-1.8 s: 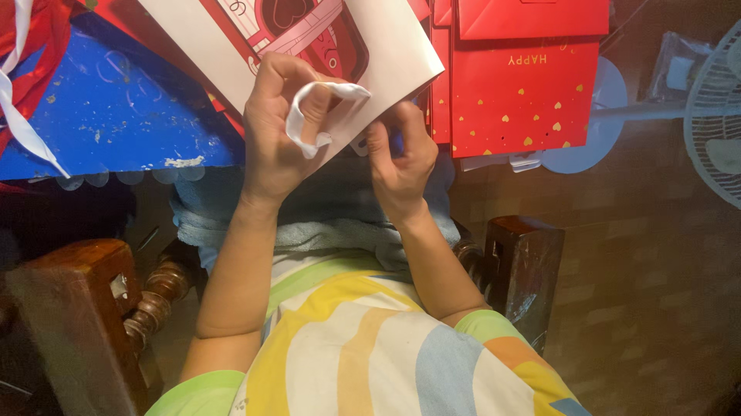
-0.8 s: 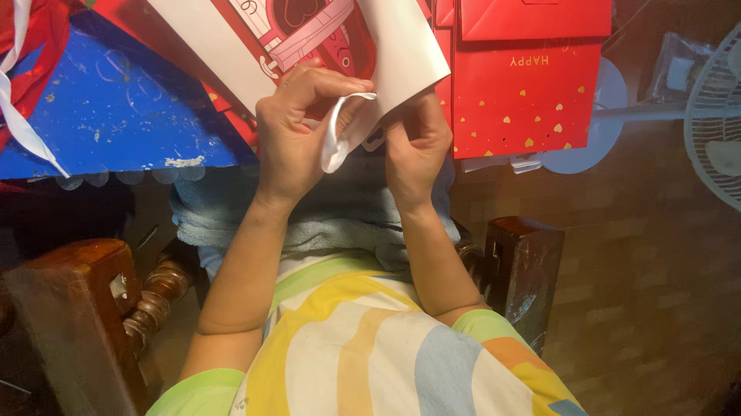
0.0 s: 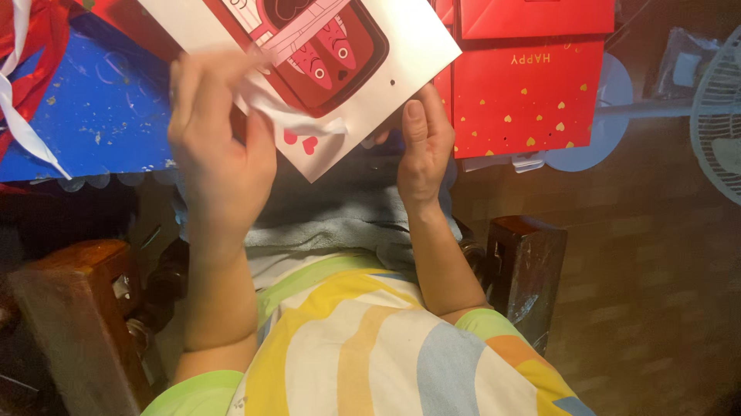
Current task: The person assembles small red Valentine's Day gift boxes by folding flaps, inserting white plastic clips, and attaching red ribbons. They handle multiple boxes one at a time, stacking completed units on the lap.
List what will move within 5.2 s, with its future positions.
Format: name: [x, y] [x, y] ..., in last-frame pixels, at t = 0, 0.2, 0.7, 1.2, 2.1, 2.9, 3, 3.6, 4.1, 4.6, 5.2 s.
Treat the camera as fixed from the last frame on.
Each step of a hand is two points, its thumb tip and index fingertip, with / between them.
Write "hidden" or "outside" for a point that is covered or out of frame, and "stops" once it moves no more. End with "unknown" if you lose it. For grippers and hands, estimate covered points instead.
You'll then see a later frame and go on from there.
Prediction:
white gift bag with sardine tin print: [313, 49] [311, 51] [314, 53] [317, 53] [315, 53] [311, 50] [312, 49] [304, 47] [304, 45] [304, 46] [247, 49]
white ribbon handle: [289, 119] [314, 147] [326, 162] [332, 159] [322, 134] [320, 126] [322, 131] [304, 128] [303, 127] [289, 114] [285, 159]
left hand: [272, 111]/[269, 60] [325, 157]/[312, 104] [346, 125]/[332, 126] [349, 143]/[334, 136] [353, 150]/[337, 116] [343, 141]/[327, 111] [353, 138]/[336, 117] [334, 125]/[319, 118] [332, 125]/[321, 115] [314, 112]/[301, 110] [309, 156]/[299, 147]
right hand: [413, 103]/[389, 85] [395, 99]/[390, 81] [371, 118]/[369, 114] [367, 121]/[371, 118] [366, 125]/[372, 130] [366, 125]/[369, 128] [366, 125]/[369, 129] [349, 139]/[351, 134] [353, 137]/[355, 125] [384, 123]/[392, 110] [319, 159]/[315, 133]

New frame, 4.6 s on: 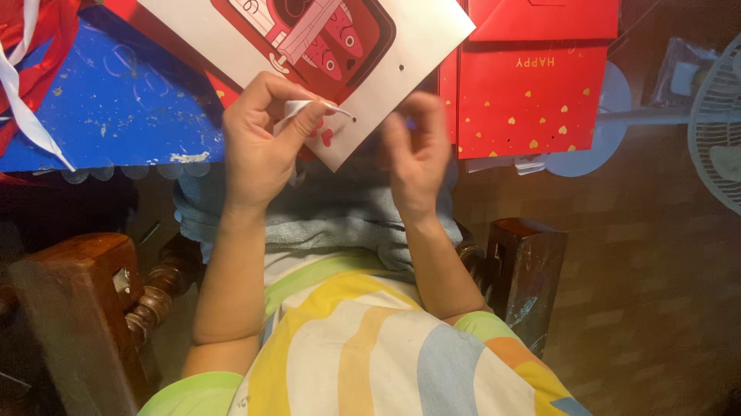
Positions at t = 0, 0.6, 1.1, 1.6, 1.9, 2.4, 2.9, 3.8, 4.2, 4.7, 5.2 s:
white gift bag with sardine tin print: [318, 40] [265, 40] [265, 40] [265, 40] [265, 40] [311, 21] [322, 4] [571, 57] [532, 44] [528, 38] [528, 38]
white ribbon handle: [299, 109] [294, 153] [260, 128] hidden hidden hidden hidden hidden hidden hidden hidden
left hand: [324, 107]/[311, 105] [319, 151]/[309, 142] [214, 136]/[206, 119] outside [195, 67]/[154, 17] [368, 178]/[353, 71] [350, 137]/[361, 102] [423, 158]/[433, 123] [442, 165]/[456, 140] [361, 74]/[368, 47] [379, 53]/[358, 49]
right hand: [392, 121]/[400, 108] [328, 155]/[325, 128] [310, 111]/[299, 93] outside [217, 59]/[203, 12] [392, 96]/[439, 28] [448, 106]/[506, 43] [571, 148]/[597, 121] [549, 143]/[542, 123] [596, 168]/[645, 129] [437, 143]/[432, 107]

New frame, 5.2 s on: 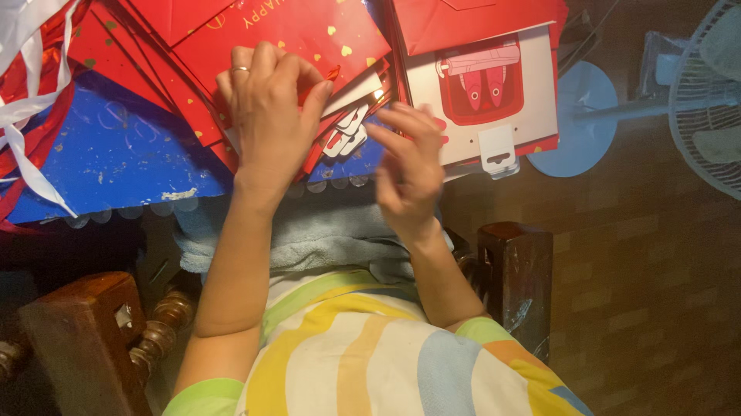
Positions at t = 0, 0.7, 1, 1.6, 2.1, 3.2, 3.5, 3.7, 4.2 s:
red gift bag with gold hearts: [249, 29] [247, 62] [247, 62] [247, 62] [242, 54] [244, 58] [244, 61] [249, 63] [286, 68]
red ribbon handle: [331, 74] [324, 136] stops
left hand: [329, 84]/[309, 83] [286, 117]/[274, 91] [224, 83]/[181, 27] [246, 62]/[226, 4] [225, 54]/outside [211, 64]/[209, 12] [214, 66]/[212, 13] [215, 70]/[216, 21] [286, 106]/[288, 80]
right hand: [390, 158]/[374, 127] [350, 112]/[344, 89] [296, 77]/[288, 59] [263, 42]/[256, 35] [263, 44]/[258, 35] [248, 44]/[259, 51] [253, 50]/[263, 56] [269, 61]/[274, 65] [442, 188]/[418, 200]

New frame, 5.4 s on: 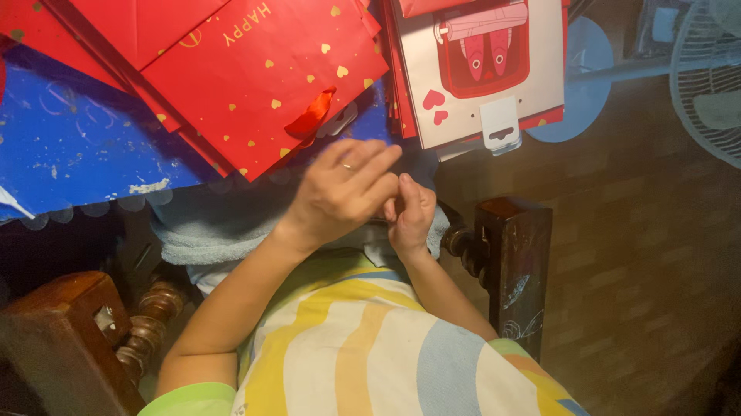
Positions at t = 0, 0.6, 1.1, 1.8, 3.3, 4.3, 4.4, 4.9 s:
red gift bag with gold hearts: [232, 52] [219, 38] [203, 34] [204, 39] [197, 81] stops
red ribbon handle: [310, 117] [306, 105] [298, 84] [304, 87] [290, 111] [286, 110] [283, 110] [281, 106]
left hand: [387, 182]/[384, 173] [324, 102]/[309, 97] [296, 88]/[278, 93] [305, 89]/[287, 92] [313, 112]/[299, 92] [313, 110]/[299, 100] [310, 109]/[295, 104] [312, 106]/[298, 89]
right hand: [409, 171]/[387, 192] [356, 145]/[359, 110] [343, 141]/[353, 95] [354, 123]/[359, 94] [326, 111]/[346, 84] [320, 111]/[341, 86] stops

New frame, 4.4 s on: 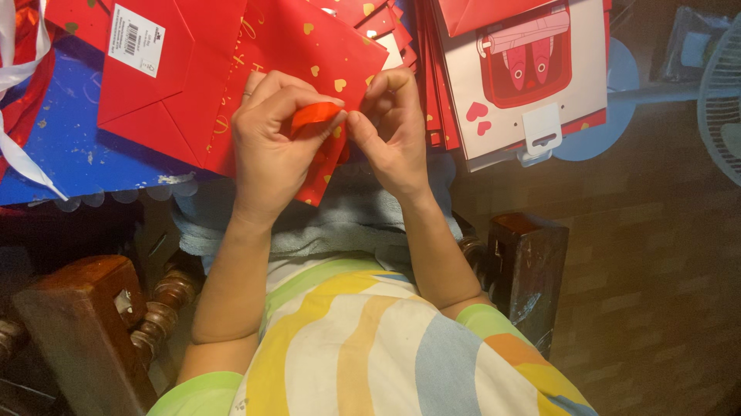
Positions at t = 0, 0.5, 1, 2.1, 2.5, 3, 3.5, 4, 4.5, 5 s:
red ribbon handle: [315, 114] [313, 110] [295, 105] [300, 101] [305, 102] [312, 96] [312, 103] [321, 107] [330, 114] [335, 113]
left hand: [341, 115]/[328, 110] [343, 112]/[332, 95] [332, 104]/[323, 94] [328, 99]/[321, 97] [323, 101]/[306, 73] [327, 108]/[313, 81] [322, 112]/[312, 81] [325, 119]/[322, 82] [333, 126]/[334, 88] [339, 119]/[338, 87]
right hand: [349, 115]/[371, 94] [350, 120]/[371, 91] [346, 110]/[350, 95] [351, 101]/[348, 98] [360, 104]/[363, 98] [354, 105]/[353, 94] [355, 109]/[356, 95] [360, 113]/[363, 91] [373, 101]/[374, 97] [380, 97]/[378, 77]

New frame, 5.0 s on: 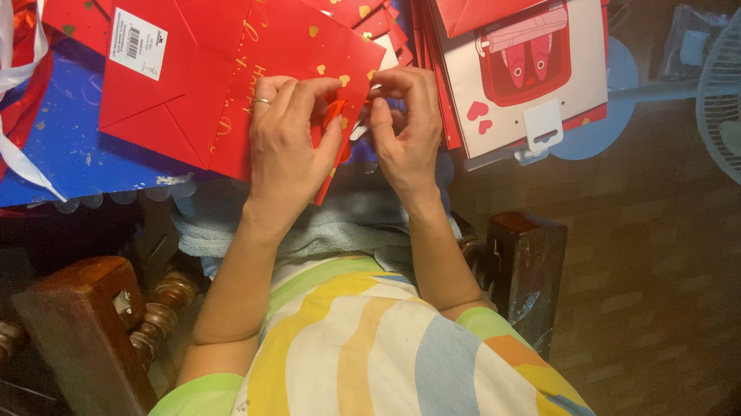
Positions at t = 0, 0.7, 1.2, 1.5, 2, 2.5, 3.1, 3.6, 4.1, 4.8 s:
red ribbon handle: [332, 112] [330, 110] [326, 110] [321, 108] [313, 107] [316, 105] [301, 111] [297, 110] [305, 113] [309, 109]
left hand: [337, 118]/[335, 86] [328, 114]/[317, 100] [337, 109]/[331, 102] [334, 112]/[328, 96] [333, 102]/[327, 97] [336, 105]/[334, 86] [331, 102]/[327, 92] [327, 101]/[322, 96] stops
right hand: [378, 96]/[376, 76] [368, 98]/[364, 83] [374, 97]/[365, 78] [373, 97]/[364, 78] [370, 99]/[361, 79] [356, 160]/[348, 145] [329, 171]/[331, 159] [324, 167]/[318, 145] [330, 173]/[330, 160] [331, 183]/[327, 167]

